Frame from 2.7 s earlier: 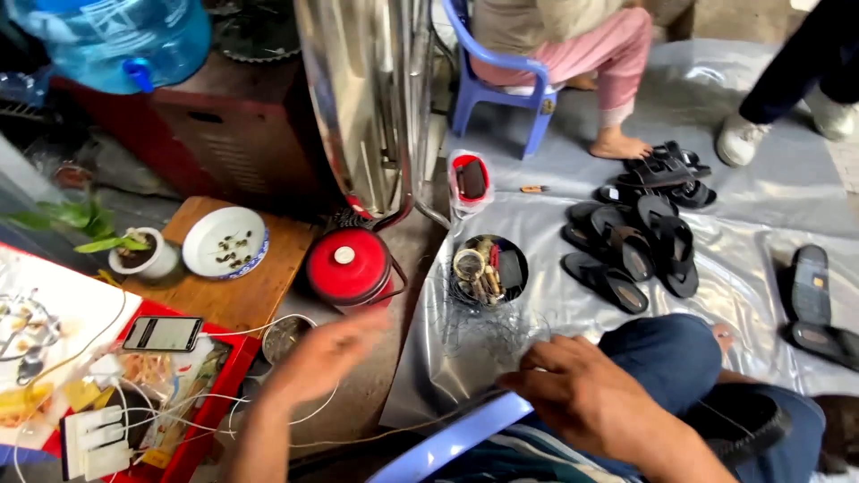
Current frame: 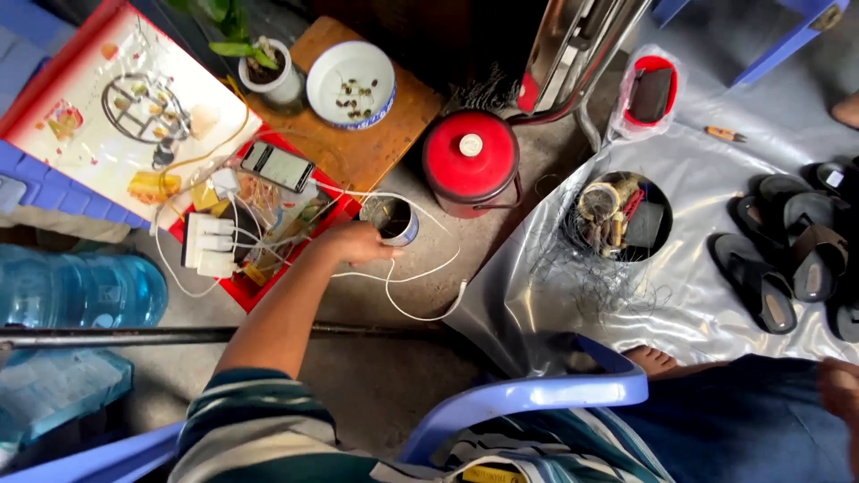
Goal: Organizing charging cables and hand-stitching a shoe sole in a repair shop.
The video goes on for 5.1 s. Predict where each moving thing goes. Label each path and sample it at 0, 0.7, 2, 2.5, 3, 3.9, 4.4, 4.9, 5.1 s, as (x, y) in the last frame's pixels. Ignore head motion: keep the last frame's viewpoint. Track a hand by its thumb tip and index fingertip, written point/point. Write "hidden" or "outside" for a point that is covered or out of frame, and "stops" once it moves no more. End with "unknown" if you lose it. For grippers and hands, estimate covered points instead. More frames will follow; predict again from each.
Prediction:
smartphone in clear case: hidden hidden hidden hidden outside (617, 308) (606, 315) stops
white charging cable: (391, 279) (390, 210) (403, 183) (407, 188) (412, 194) (389, 284) (376, 276) stops
white cigarette: hidden hidden (446, 220) (458, 235) (474, 254) hidden hidden hidden hidden
left hand: (406, 254)/(366, 260) (384, 227)/(392, 221) (437, 233)/(447, 212) unknown
right hand: (828, 375)/(821, 360) (591, 274)/(566, 262) outside unknown

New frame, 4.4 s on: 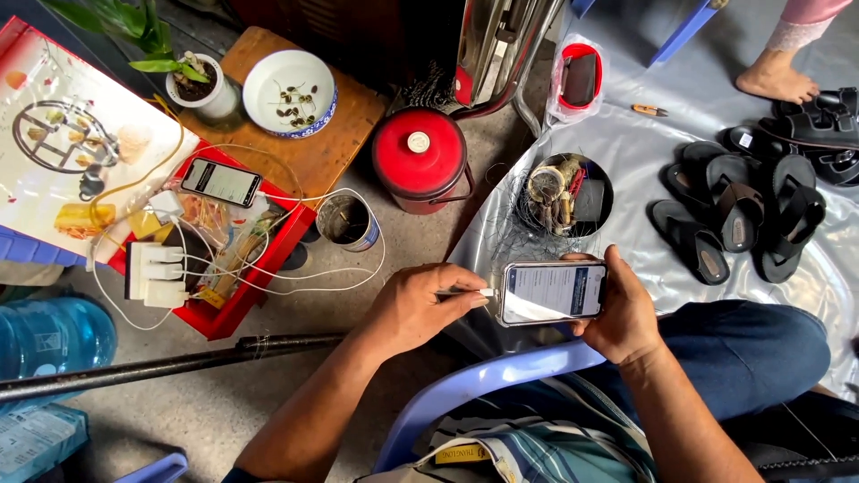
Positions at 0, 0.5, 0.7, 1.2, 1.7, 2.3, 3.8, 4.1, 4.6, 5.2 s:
smartphone in clear case: (553, 293) (554, 291) (555, 292) (550, 296) (488, 304) (267, 194) (501, 263) (508, 267) (519, 263) (461, 243)
white charging cable: (329, 287) (331, 288) (331, 289) (337, 288) (333, 285) (324, 295) (346, 295) (348, 299) (355, 294) (348, 301)
left hand: (480, 299)/(484, 283) (478, 299)/(482, 285) (478, 296)/(482, 285) (470, 308)/(473, 299) (458, 291)/(475, 283) (244, 225)/(250, 214) (463, 264)/(482, 267) (469, 271)/(489, 271) (421, 277)/(443, 263) (435, 294)/(450, 268)
right hand: (612, 249)/(562, 257) (618, 249)/(566, 257) (620, 248)/(568, 256) (603, 247)/(564, 262) (505, 251)/(482, 276) (589, 246)/(550, 252) (535, 289)/(502, 275) (541, 292)/(515, 270) (551, 292)/(526, 277) (502, 259)/(476, 253)

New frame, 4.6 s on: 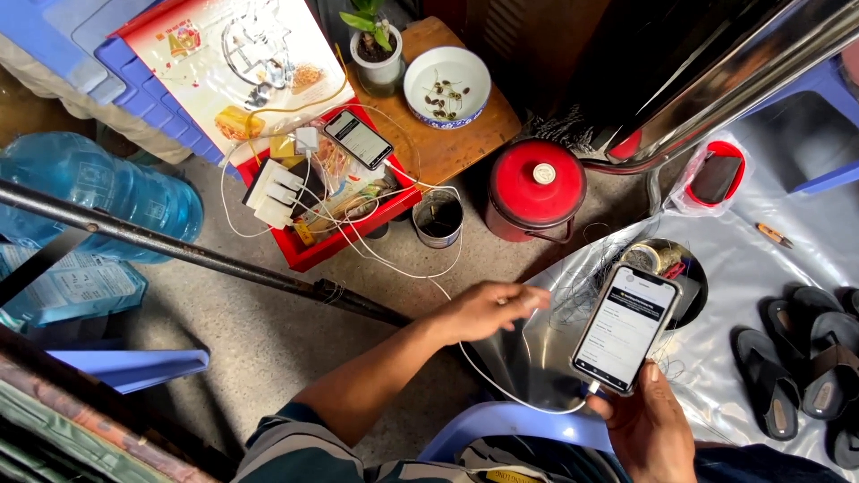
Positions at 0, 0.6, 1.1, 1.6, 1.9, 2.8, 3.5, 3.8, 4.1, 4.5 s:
smartphone in clear case: (625, 329) (587, 286) (476, 204) (553, 256) (541, 244) (416, 231) (388, 209) (372, 206) stops
white charging cable: (440, 287) (438, 292) (444, 314) (435, 295) (433, 292) (443, 316) (420, 301) (407, 303) (403, 291) (403, 291)
white cigarette: hidden (529, 341) (461, 272) (518, 314) (508, 306) (421, 279) (397, 250) (379, 235) (380, 252) (335, 218)
left hand: (533, 301)/(551, 296) (541, 322)/(561, 304) (461, 252)/(463, 228) (523, 299)/(533, 271) (513, 288)/(521, 264) (416, 260)/(415, 254) (390, 236)/(390, 229) (371, 221)/(371, 219) (363, 228)/(372, 229) (341, 169)/(315, 164)
right hand: (650, 370)/(623, 344) (623, 318)/(592, 301) (648, 323)/(608, 303) (640, 334)/(601, 312) (645, 338)/(605, 319) (668, 354)/(628, 335) (668, 356)/(631, 337) stops

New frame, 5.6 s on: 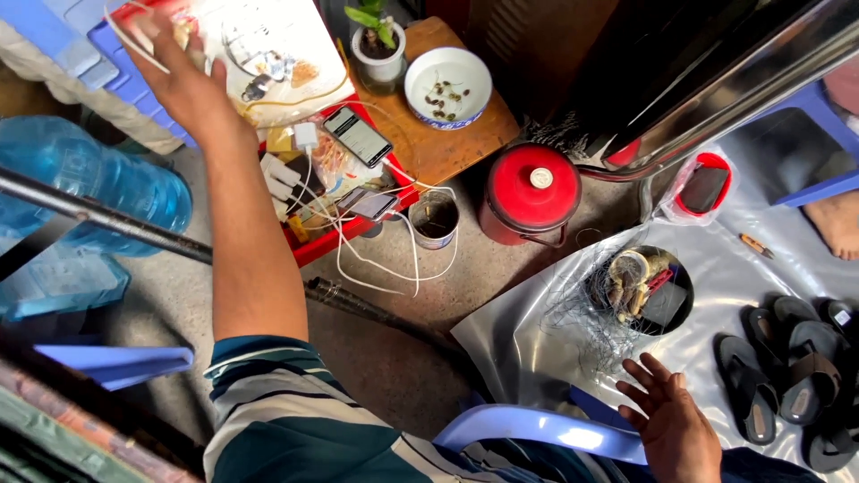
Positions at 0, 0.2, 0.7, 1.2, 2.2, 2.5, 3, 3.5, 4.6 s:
small white charger with cable: (305, 136) hidden hidden hidden (312, 119) (363, 133) (427, 199) (440, 222) (438, 239)
power strip with white plugs: (275, 176) (275, 176) (275, 176) (275, 176) (275, 176) (275, 176) (275, 176) (275, 176) (338, 168)
large white charger block: (272, 208) (272, 208) (272, 208) (272, 208) (272, 208) (272, 208) (272, 208) (272, 208) (343, 190)
white cigarette: (140, 48) hidden hidden hidden hidden hidden hidden hidden (332, 178)
left hand: (148, 41)/(127, 36) (297, 122)/(226, 109) unknown
right hand: (680, 377)/(645, 358) (678, 389)/(647, 368) (703, 398)/(662, 376) (703, 403)/(668, 381) (687, 398)/(655, 380) (686, 399)/(655, 383) (686, 396)/(654, 382) (536, 273)/(535, 246) (451, 256)/(440, 237)

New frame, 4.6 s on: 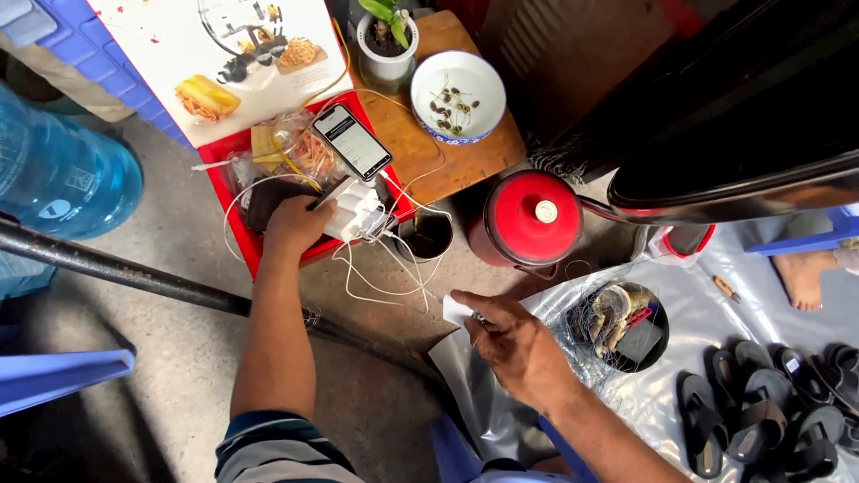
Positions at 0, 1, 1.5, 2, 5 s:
power strip with white plugs: (344, 205) (256, 167) hidden hidden (265, 179)
large white charger block: (344, 225) (275, 199) hidden hidden (282, 210)
left hand: (334, 201)/(327, 215) (254, 177)/(241, 177) (322, 160)/(308, 144) unknown

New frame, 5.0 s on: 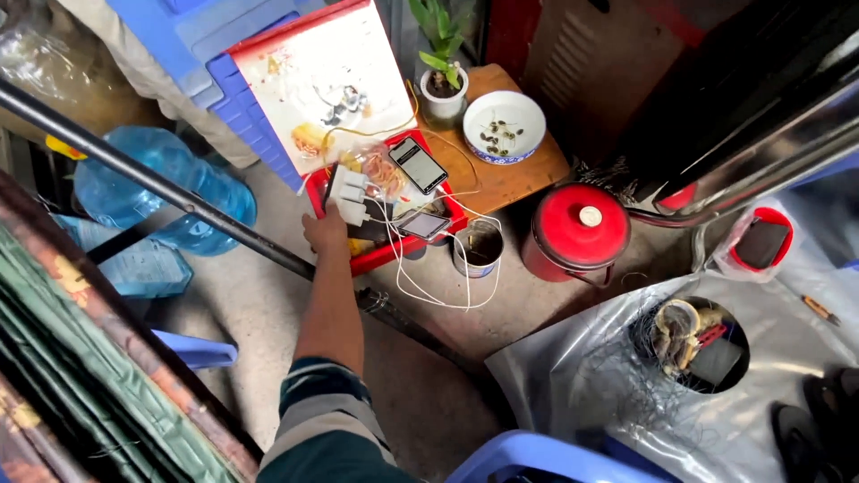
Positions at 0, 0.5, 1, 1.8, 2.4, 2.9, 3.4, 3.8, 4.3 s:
small white charger with cable: hidden hidden (853, 431) (543, 307) hidden hidden hidden hidden hidden
power strip with white plugs: (341, 190) (351, 188) (353, 185) (389, 202) (397, 202) (403, 198) (417, 196) (430, 203) (388, 187)
large white charger block: (352, 212) (358, 211) (359, 208) (410, 236) (429, 240) (434, 242) (442, 241) (450, 243) (542, 233)
left hand: (332, 202)/(305, 217) (353, 179)/(325, 204) (338, 172)/(339, 192) (384, 214)/(389, 212) (405, 211)/(406, 221) (414, 206)/(418, 216) (426, 202)/(429, 210) (435, 209)/(436, 218) (376, 202)/(388, 202)

